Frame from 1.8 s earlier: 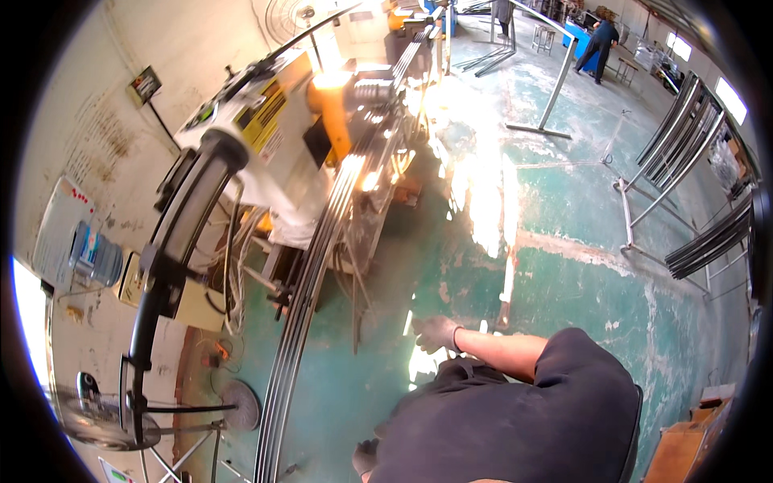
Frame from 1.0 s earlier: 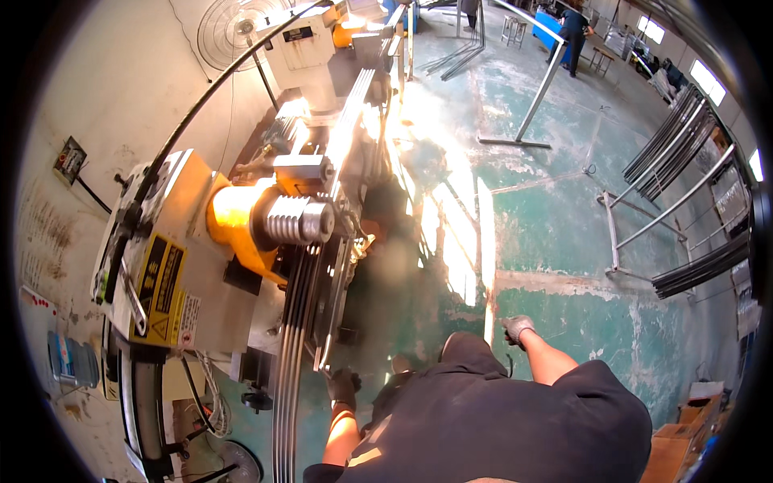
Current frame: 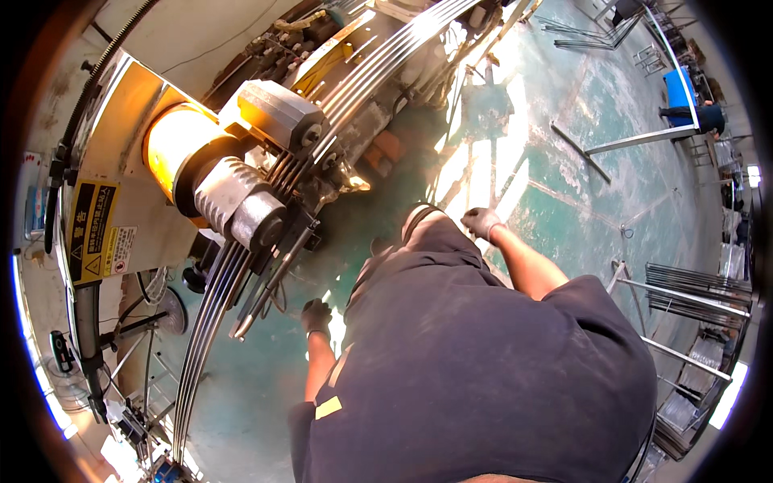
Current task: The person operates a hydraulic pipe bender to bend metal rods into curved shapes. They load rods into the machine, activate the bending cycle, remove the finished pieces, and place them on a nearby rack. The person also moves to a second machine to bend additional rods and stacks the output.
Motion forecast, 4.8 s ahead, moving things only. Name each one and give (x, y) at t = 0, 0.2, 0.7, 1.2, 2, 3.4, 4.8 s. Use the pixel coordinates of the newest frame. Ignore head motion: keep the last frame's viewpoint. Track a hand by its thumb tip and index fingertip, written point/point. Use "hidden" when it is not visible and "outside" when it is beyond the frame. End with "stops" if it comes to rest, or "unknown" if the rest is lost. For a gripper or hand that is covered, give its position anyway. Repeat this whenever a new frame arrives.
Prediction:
bundle of dark metal rods: (374, 72) (374, 72) (374, 72) (374, 72) (381, 44) (382, 45) (401, 36)
left hand: (319, 300)/(321, 298) (320, 297)/(323, 296) (338, 306)/(337, 305) (340, 296)/(339, 296) (253, 329)/(251, 327) unknown
right hand: (462, 219)/(465, 219) (464, 234)/(470, 236) (420, 201)/(412, 198) (628, 432)/(623, 402) (446, 4)/(420, 16) outside outside/(409, 2)

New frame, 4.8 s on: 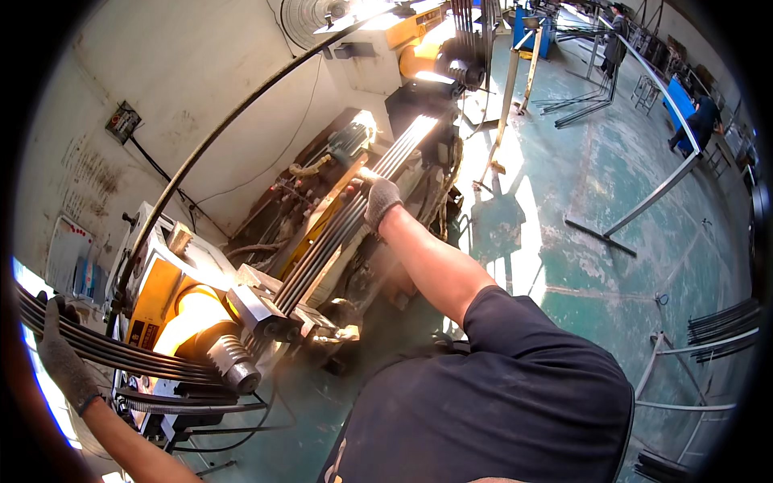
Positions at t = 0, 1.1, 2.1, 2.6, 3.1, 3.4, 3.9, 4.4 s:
bundle of dark metal rods: (354, 214) (382, 187) (497, 231) (693, 286) (741, 266) (746, 249) hidden hidden
left hand: (52, 305)/(54, 299) (72, 342)/(75, 343) (117, 448)/(115, 424) (345, 405)/(354, 382) (562, 292)/(566, 293) (628, 210)/(632, 222) (689, 152)/(690, 158) (709, 158)/(707, 158)
right hand: (362, 167)/(360, 173) (376, 164)/(372, 170) (464, 200)/(455, 205) (662, 248)/(658, 254) (734, 245)/(729, 251) (741, 241)/(736, 245) unknown

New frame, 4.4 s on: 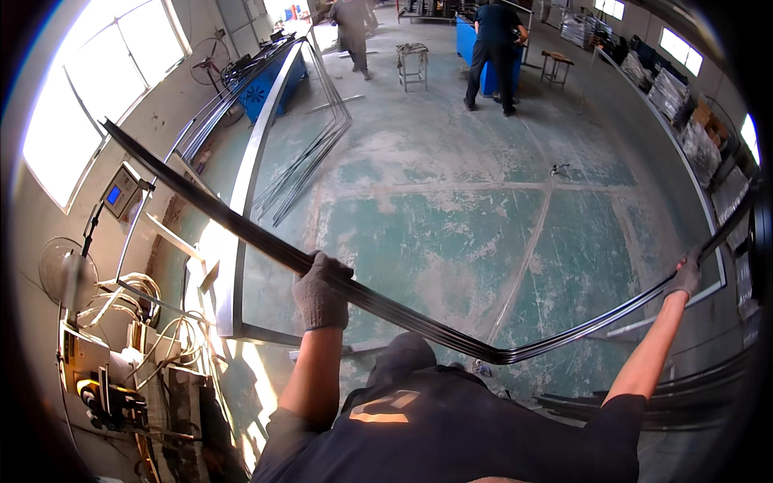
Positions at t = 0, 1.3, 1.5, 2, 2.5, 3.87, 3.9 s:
bundle of dark metal rods: (672, 280) (504, 43) (443, 34) (356, 39) (324, 64) stops
left hand: (323, 252)/(321, 252) (380, 158)/(381, 158) (355, 158)/(356, 157) (321, 164)/(321, 162) (313, 128)/(311, 132) (420, 138)/(421, 142) (422, 139)/(422, 143)
right hand: (697, 245)/(687, 256) (514, 36)/(517, 45) (447, 25)/(451, 32) (348, 30)/(351, 35) (317, 70)/(322, 73) (358, 120)/(357, 122) (357, 121)/(357, 123)

